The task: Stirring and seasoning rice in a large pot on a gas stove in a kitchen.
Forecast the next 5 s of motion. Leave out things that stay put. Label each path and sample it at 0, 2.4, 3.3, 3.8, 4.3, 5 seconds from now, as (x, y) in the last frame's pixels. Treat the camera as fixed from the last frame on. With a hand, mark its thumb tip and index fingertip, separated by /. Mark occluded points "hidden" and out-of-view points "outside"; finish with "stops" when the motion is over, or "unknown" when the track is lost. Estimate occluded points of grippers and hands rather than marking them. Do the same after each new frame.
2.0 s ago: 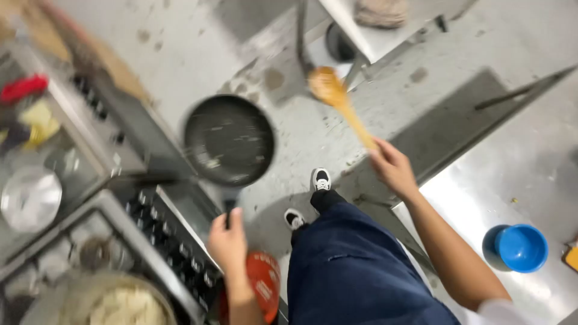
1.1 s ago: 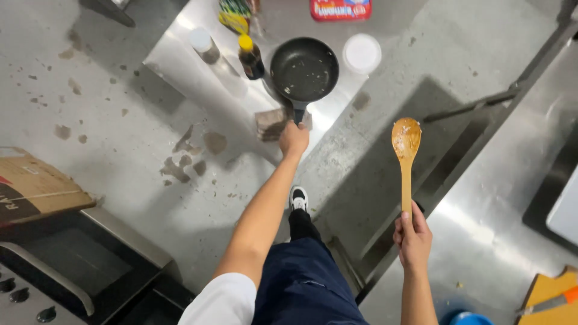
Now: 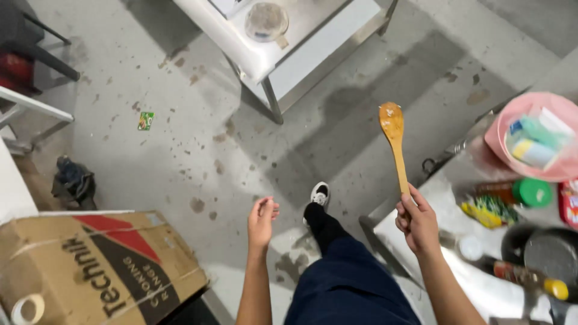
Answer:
large wooden spoon: (397, 152) outside outside outside outside outside
right hand: (404, 198)/(401, 185) (361, 314)/(339, 314) outside outside outside outside

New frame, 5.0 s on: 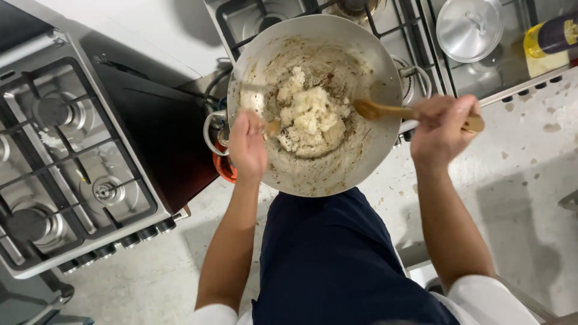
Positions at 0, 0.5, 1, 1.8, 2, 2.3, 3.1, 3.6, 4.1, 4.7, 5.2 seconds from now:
large wooden spoon: (414, 114) (406, 114) (393, 92) (413, 120) (372, 123) (375, 108) (377, 115) (374, 118) (380, 129) (407, 124) (387, 137)
small wooden spoon: (266, 129) (262, 122) (264, 102) (259, 125) (263, 120) (269, 111) (299, 110) (300, 111) (301, 127) (293, 115) (292, 118)
left hand: (241, 118)/(247, 134) (240, 116)/(249, 130) (239, 90)/(249, 104) (234, 113)/(244, 127) (263, 104)/(272, 118) (234, 100)/(245, 115) (272, 93)/(278, 109) (272, 95)/(278, 113) (272, 110)/(278, 127) (265, 108)/(272, 124) (265, 117)/(274, 132)
right hand: (462, 104)/(442, 121) (453, 112)/(431, 131) (435, 82)/(416, 102) (460, 114)/(439, 132) (429, 110)/(406, 131) (424, 96)/(406, 115) (433, 105)/(412, 120) (423, 108)/(406, 124) (434, 121)/(412, 138) (464, 132)/(440, 142) (428, 157)/(423, 170)

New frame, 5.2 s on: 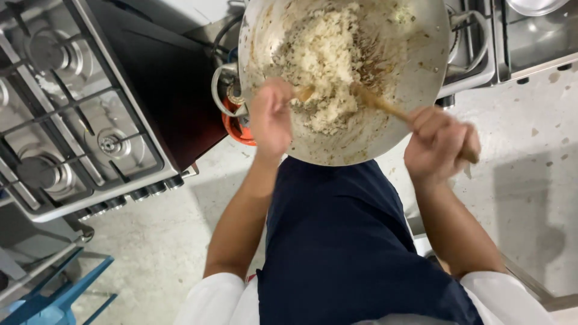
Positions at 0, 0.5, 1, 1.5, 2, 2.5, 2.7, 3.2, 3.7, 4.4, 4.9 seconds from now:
large wooden spoon: (406, 118) (353, 126) (327, 140) (318, 106) (313, 118) (336, 126) (315, 101) outside outside (359, 81) (439, 35)
small wooden spoon: (296, 95) (215, 140) (219, 139) (221, 139) (220, 145) (221, 140) (224, 137) (226, 130) (226, 138) hidden hidden
large metal wok: (344, 63) (344, 63) (344, 63) (344, 63) (353, 66) (345, 71) (341, 74) (325, 89) (322, 79) (329, 71) (335, 64)
left hand: (266, 95)/(276, 111) (169, 173)/(183, 174) (224, 100)/(225, 93) (216, 95)/(224, 91) (228, 99)/(224, 91) (229, 100)/(225, 91) (231, 101)/(227, 92) (232, 101)/(229, 93) (230, 99)/(229, 91) (227, 103)/(226, 95) (226, 102)/(223, 95)
right hand: (454, 143)/(445, 156) (387, 161)/(378, 164) (361, 153)/(355, 160) (353, 123)/(355, 139) (353, 108)/(350, 131) (364, 122)/(357, 139) (344, 120)/(346, 135) outside outside (414, 38)/(410, 72) (513, 12)/(482, 44)

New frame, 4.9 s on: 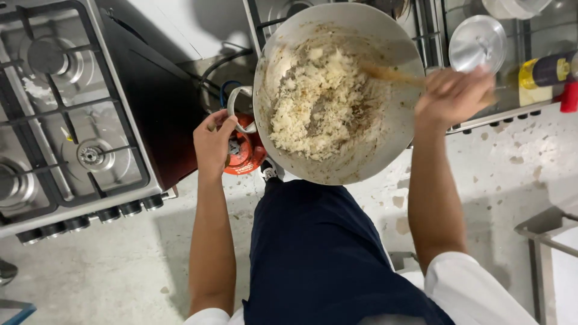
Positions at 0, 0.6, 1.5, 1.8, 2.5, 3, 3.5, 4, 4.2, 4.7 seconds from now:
large wooden spoon: (417, 82) (317, 149) (399, 114) (424, 110) (386, 104) (380, 123) (383, 127) (379, 165) (359, 139) (348, 153)
small wooden spoon: hidden hidden (288, 106) (295, 96) (312, 88) (310, 93) (308, 98) (305, 104) (271, 116) (271, 141)
large metal wok: (339, 94) (343, 95) (350, 95) stops
left hand: (233, 119)/(231, 113) (236, 121)/(233, 114) (273, 85)/(278, 99) (265, 82)/(277, 98) (288, 66)/(294, 85) (308, 80)/(311, 99) (315, 87)/(318, 106) (279, 101)/(282, 115) (246, 132)/(245, 138) (241, 114)/(238, 106)
right hand: (470, 71)/(449, 92) (342, 158)/(335, 171) (450, 112)/(426, 121) (476, 110)/(445, 122) (437, 98)/(415, 116) (425, 119)/(408, 134) (431, 119)/(410, 135) (397, 184)/(398, 192) (370, 158)/(373, 170) (362, 160)/(360, 175)

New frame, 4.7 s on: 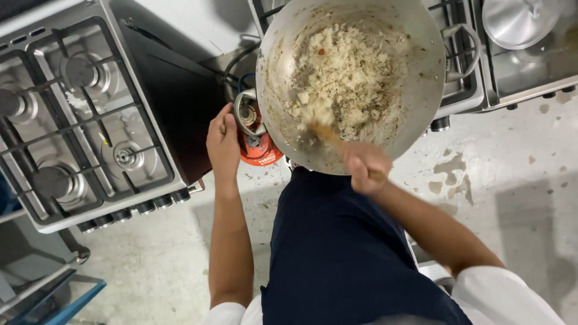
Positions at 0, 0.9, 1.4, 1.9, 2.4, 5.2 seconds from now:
large wooden spoon: (342, 147) (425, 127) (431, 165) outside outside outside
small wooden spoon: (244, 149) (243, 206) (336, 196) (440, 275) (516, 298) (516, 298)
large metal wok: (350, 79) (409, 202) stops
left hand: (230, 115)/(229, 106) (207, 208)/(207, 195) (300, 213)/(297, 196) (421, 272)/(419, 269) (471, 265)/(476, 255) unknown
right hand: (357, 154)/(358, 171) (489, 178)/(454, 143) (441, 235)/(435, 219) outside outside outside

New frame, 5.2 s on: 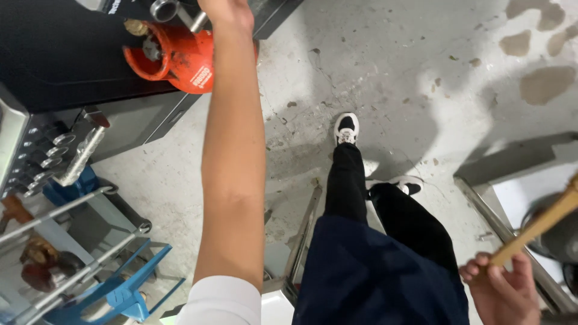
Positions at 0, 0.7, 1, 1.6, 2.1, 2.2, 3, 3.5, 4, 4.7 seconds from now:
large wooden spoon: (528, 235) outside outside (486, 79) (293, 73) (256, 47) (197, 75) (116, 18) (236, 85) outside
grey-brown cloth: hidden (550, 247) (514, 240) (4, 218) outside (6, 141) outside outside outside outside
large metal wok: outside outside outside outside (109, 1) (114, 4) outside (48, 4) outside outside
right hand: (493, 269)/(505, 256) outside (524, 314)/(553, 313) (501, 168)/(513, 141) (347, 65)/(324, 49) (303, 44)/(277, 32) (240, 101)/(198, 60) (210, 84)/(173, 42) (271, 103)/(262, 80) (218, 13)/outside

